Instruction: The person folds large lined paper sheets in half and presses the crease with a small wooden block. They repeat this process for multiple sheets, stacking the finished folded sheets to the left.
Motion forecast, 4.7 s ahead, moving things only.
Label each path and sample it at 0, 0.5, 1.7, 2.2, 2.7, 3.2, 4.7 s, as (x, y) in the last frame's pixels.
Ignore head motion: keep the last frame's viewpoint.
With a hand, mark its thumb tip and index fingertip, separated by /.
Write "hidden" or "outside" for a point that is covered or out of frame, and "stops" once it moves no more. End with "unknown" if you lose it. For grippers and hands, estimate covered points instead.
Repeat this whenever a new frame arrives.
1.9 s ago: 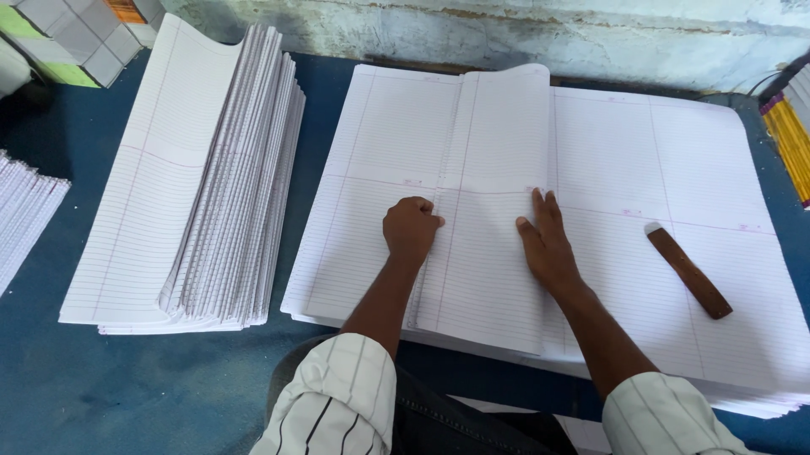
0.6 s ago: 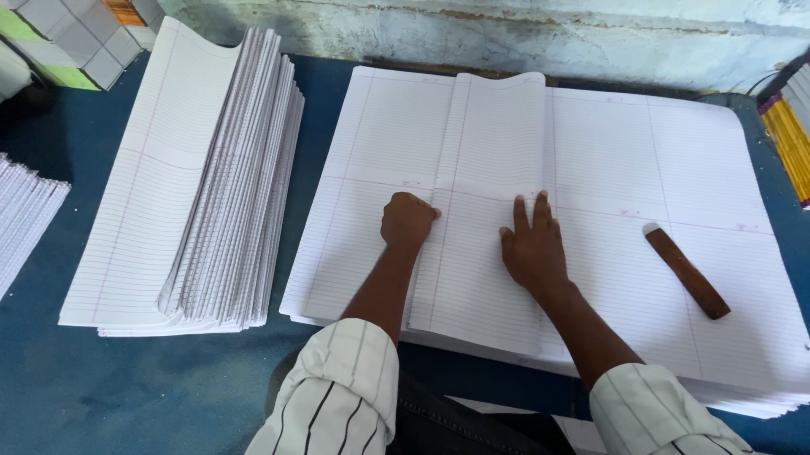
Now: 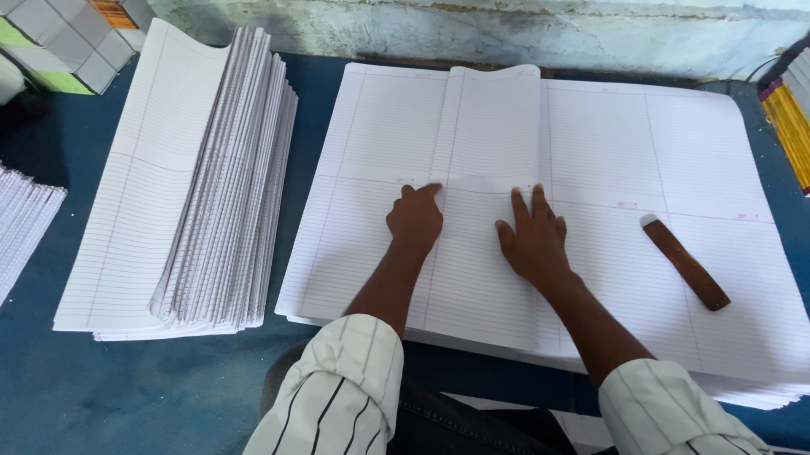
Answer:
flat brown wooden block: (686, 264) (686, 264) (570, 200) (546, 229) (547, 218) (546, 179) (543, 88)
left hand: (428, 208)/(432, 187) (439, 210)/(439, 207) (460, 239)/(454, 191) (459, 239)/(447, 197) (461, 237)/(447, 188) (463, 217)/(450, 196) (456, 230)/(451, 176)
right hand: (499, 224)/(519, 191) (584, 212)/(597, 195) (571, 205)/(558, 174) (537, 240)/(532, 211) (539, 231)/(536, 204) (540, 195)/(536, 173) (537, 101)/(545, 85)

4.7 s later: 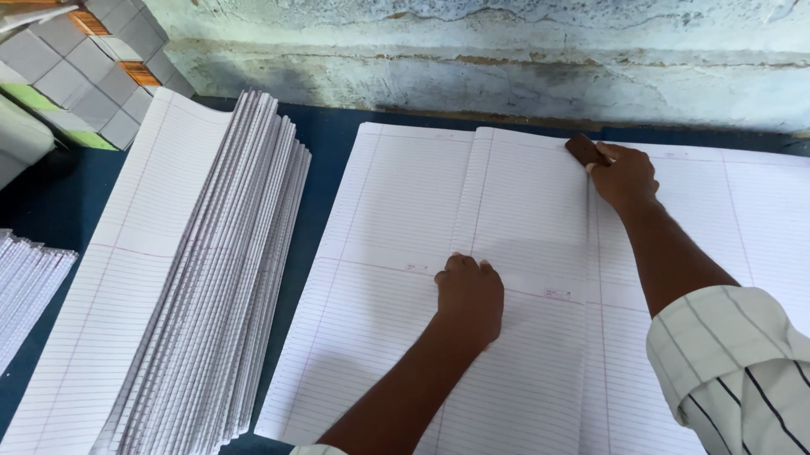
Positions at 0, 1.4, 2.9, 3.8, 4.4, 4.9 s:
flat brown wooden block: (597, 162) (663, 359) outside outside hidden outside
left hand: (482, 333)/(478, 262) (483, 347)/(477, 270) (472, 318)/(462, 298) (482, 329)/(458, 292) stops
right hand: (588, 167)/(597, 147) (591, 282)/(591, 250) outside/(574, 434) outside outside outside

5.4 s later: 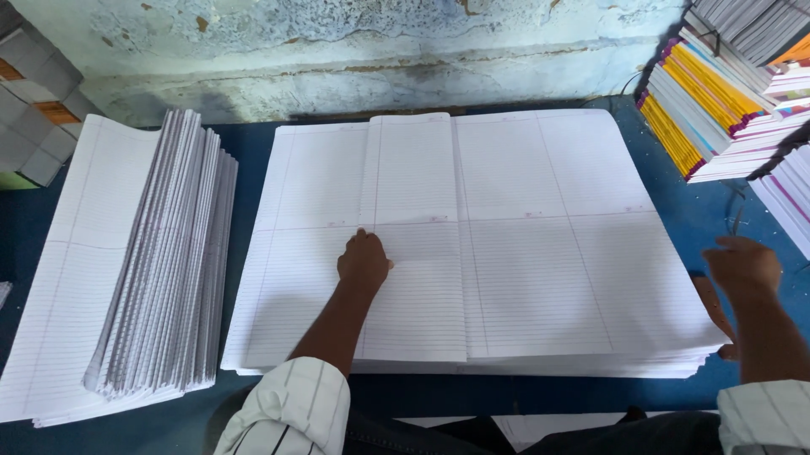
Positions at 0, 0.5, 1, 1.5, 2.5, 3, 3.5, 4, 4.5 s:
folded lined paper bundle: (410, 226) (407, 227) (408, 228) (403, 226) (490, 210) (467, 230) (472, 233) (403, 217) (207, 200)
left hand: (391, 265)/(370, 242) (441, 268)/(431, 247) (466, 266)/(439, 235) (447, 239)/(439, 236) (467, 189)/(475, 190) (445, 244)/(425, 240) (445, 245)/(420, 232) (373, 219)/(357, 204) (182, 199)/(168, 182)
right hand: (705, 282)/(711, 256) (600, 229)/(605, 212) (558, 249)/(558, 234) (547, 250)/(546, 236) (522, 233)/(511, 252) (501, 267)/(517, 253) (498, 264)/(513, 251) (428, 245)/(440, 229) (236, 233)/(258, 208)

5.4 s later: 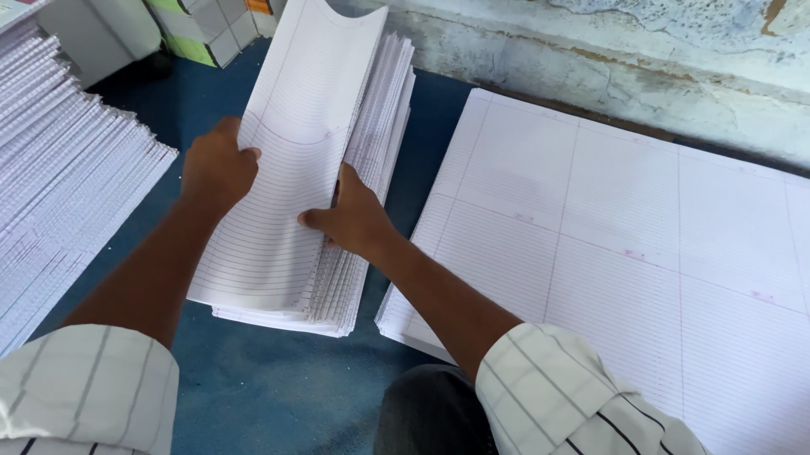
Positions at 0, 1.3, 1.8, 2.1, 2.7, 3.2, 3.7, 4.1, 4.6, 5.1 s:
folded lined paper bundle: (291, 154) (299, 175) (308, 172) (304, 170) (302, 153) (302, 153) (302, 153) (302, 153) (302, 153) hidden
left hand: (257, 154)/(234, 133) (272, 162)/(255, 153) (280, 159)/(260, 139) (279, 161)/(244, 139) (404, 159)/(392, 120) (573, 296)/(565, 273) (667, 364)/(673, 342) (739, 408)/(745, 383) (754, 416)/(764, 390) outside
right hand: (298, 217)/(330, 169) (312, 217)/(361, 187) (307, 214)/(362, 189) (306, 214)/(362, 188) (460, 210)/(475, 205) (640, 332)/(654, 325) (785, 434)/(785, 380) outside outside outside

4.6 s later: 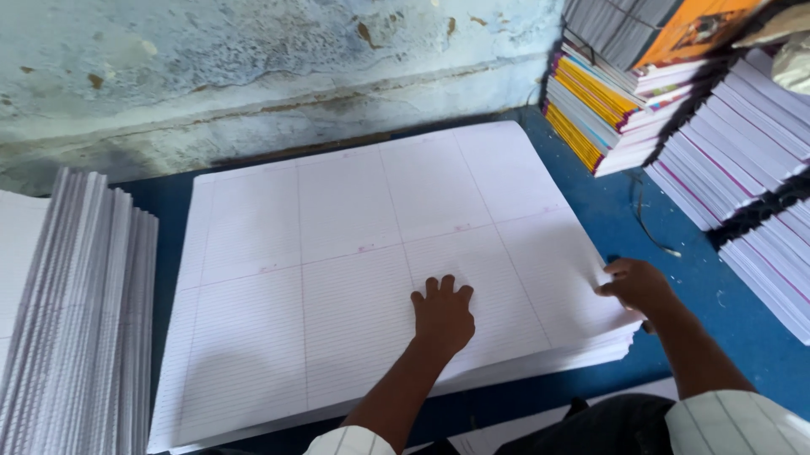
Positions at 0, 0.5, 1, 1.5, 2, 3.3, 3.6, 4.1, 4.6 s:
left hand: (460, 316)/(464, 292) (551, 364)/(534, 316) (557, 365)/(551, 316) (567, 366)/(555, 308) (571, 368)/(555, 305) (580, 354)/(566, 305) (582, 354)/(570, 305) (584, 337)/(569, 303) (584, 280)/(582, 284)
right hand: (595, 292)/(608, 270) (604, 302)/(629, 300) (611, 302)/(623, 300) (642, 313)/(617, 295) (613, 303)/(636, 306) (625, 308)/(627, 301) (623, 302)/(623, 301) (632, 307)/(633, 313) (633, 313)/(646, 336)

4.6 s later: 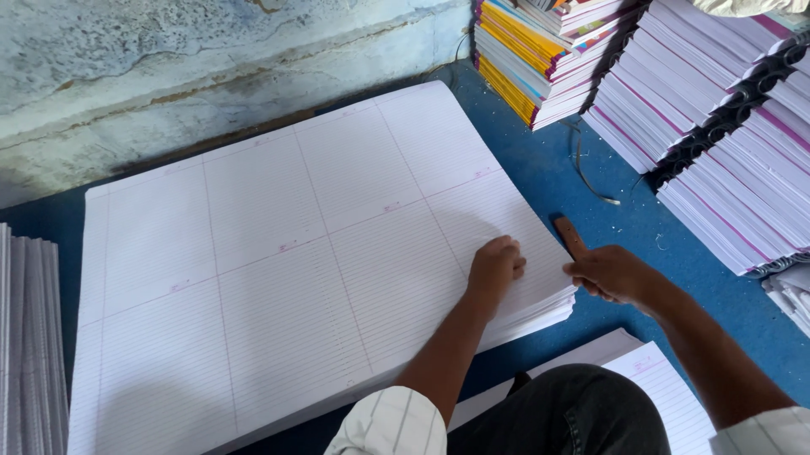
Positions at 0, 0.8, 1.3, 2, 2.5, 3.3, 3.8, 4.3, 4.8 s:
left hand: (515, 243)/(517, 246) (439, 196)/(460, 197) (428, 178)/(447, 181) (484, 169)/(454, 171) (480, 173)/(455, 172) (482, 182)/(474, 169) (489, 176)/(472, 173) (485, 181)/(476, 172) (480, 179)/(479, 175)
right hand: (567, 268)/(582, 289) (555, 303)/(562, 302) (560, 302)/(559, 301) (566, 307)/(558, 303) (561, 306)/(556, 303) stops

